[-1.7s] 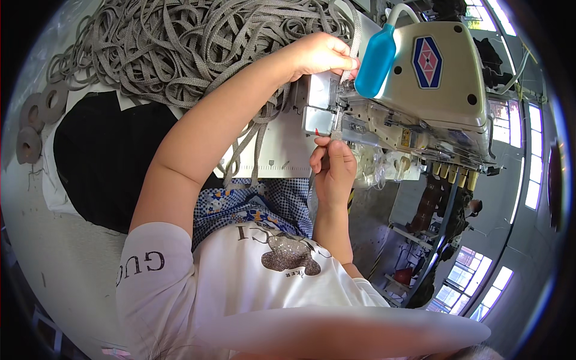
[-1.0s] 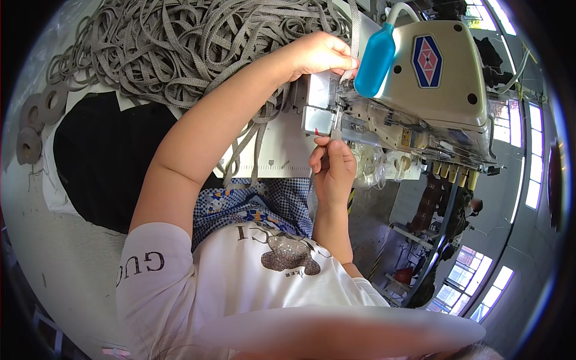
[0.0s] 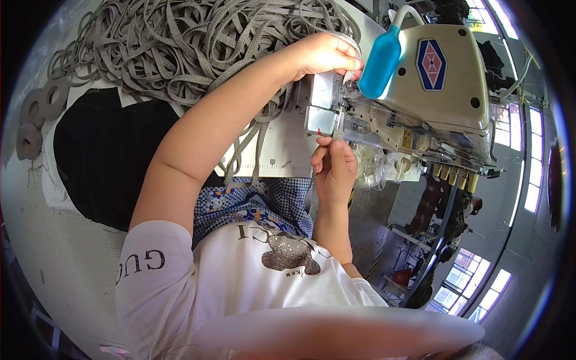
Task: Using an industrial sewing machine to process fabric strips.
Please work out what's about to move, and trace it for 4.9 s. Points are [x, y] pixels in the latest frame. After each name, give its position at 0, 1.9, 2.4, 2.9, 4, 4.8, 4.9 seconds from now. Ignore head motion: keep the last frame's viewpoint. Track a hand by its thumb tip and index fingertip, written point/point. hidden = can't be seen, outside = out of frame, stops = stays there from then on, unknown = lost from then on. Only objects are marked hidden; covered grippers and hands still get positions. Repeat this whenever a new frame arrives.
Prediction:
left hand: [361, 66]/[360, 69] [355, 61]/[365, 65] [353, 64]/[361, 67] [351, 70]/[353, 71] [354, 59]/[350, 59] [351, 24]/[353, 25] [347, 17]/[348, 20]

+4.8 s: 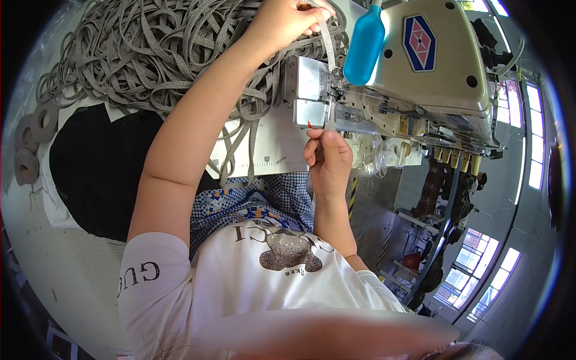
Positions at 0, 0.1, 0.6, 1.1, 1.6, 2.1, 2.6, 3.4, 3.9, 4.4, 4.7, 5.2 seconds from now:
grey fabric strip: [330, 121] [330, 122] [330, 122] [329, 122] [324, 123] [287, 126] [294, 127] [284, 119] [319, 133] [332, 127] [325, 125] [330, 119]
left hand: [331, 10]/[334, 10] [326, 3]/[328, 6] outside [310, 6]/[311, 6] [305, 12]/[310, 9] outside outside [267, 6]/outside [323, 34]/[328, 37] [331, 28]/[333, 33] [316, 28]/[322, 27] [326, 29]/[331, 35]
right hand: [332, 132]/[312, 134] [331, 132]/[312, 134] [330, 132]/[311, 133] [328, 132]/[307, 133] [322, 132]/[303, 133] [310, 176]/[303, 175] [318, 224]/[318, 222] [313, 226]/[314, 218] [300, 178]/[298, 170] [323, 155]/[320, 142] [330, 138]/[311, 127] [334, 129]/[312, 127]

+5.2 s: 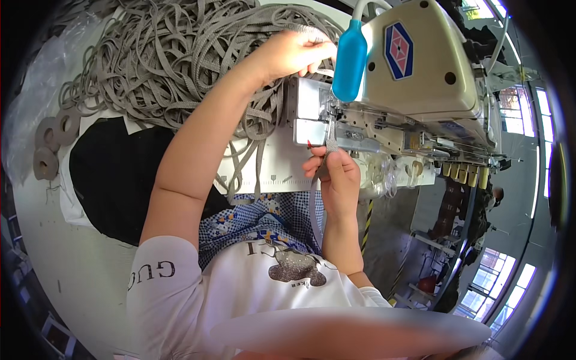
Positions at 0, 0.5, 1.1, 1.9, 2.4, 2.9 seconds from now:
left hand: [325, 53]/[330, 60] [334, 73]/[320, 75] [337, 85]/[327, 88] [340, 73]/[336, 82] [341, 77]/[337, 83] [341, 79]/[338, 84]

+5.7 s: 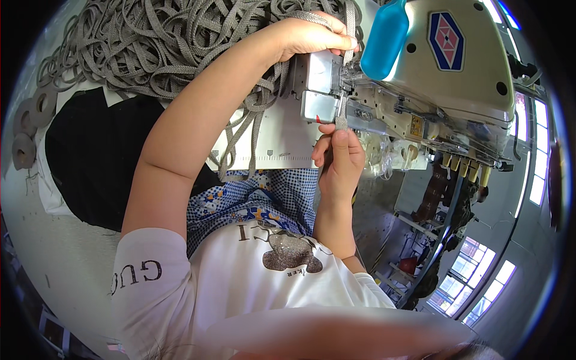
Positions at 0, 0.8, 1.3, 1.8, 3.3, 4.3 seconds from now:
grey fabric strip: [342, 121] [321, 140] [275, 121] [279, 113] [339, 119] [341, 121]
left hand: [358, 47]/[357, 51] [342, 43]/[343, 45] [263, 18]/[265, 11] [287, 11]/[288, 8] [357, 44]/[348, 52] [355, 48]/[355, 51]
right hand: [344, 130]/[323, 128] [342, 265]/[347, 257] [351, 250]/[346, 250] [291, 206]/[290, 200] [342, 129]/[321, 130] [343, 131]/[324, 130]

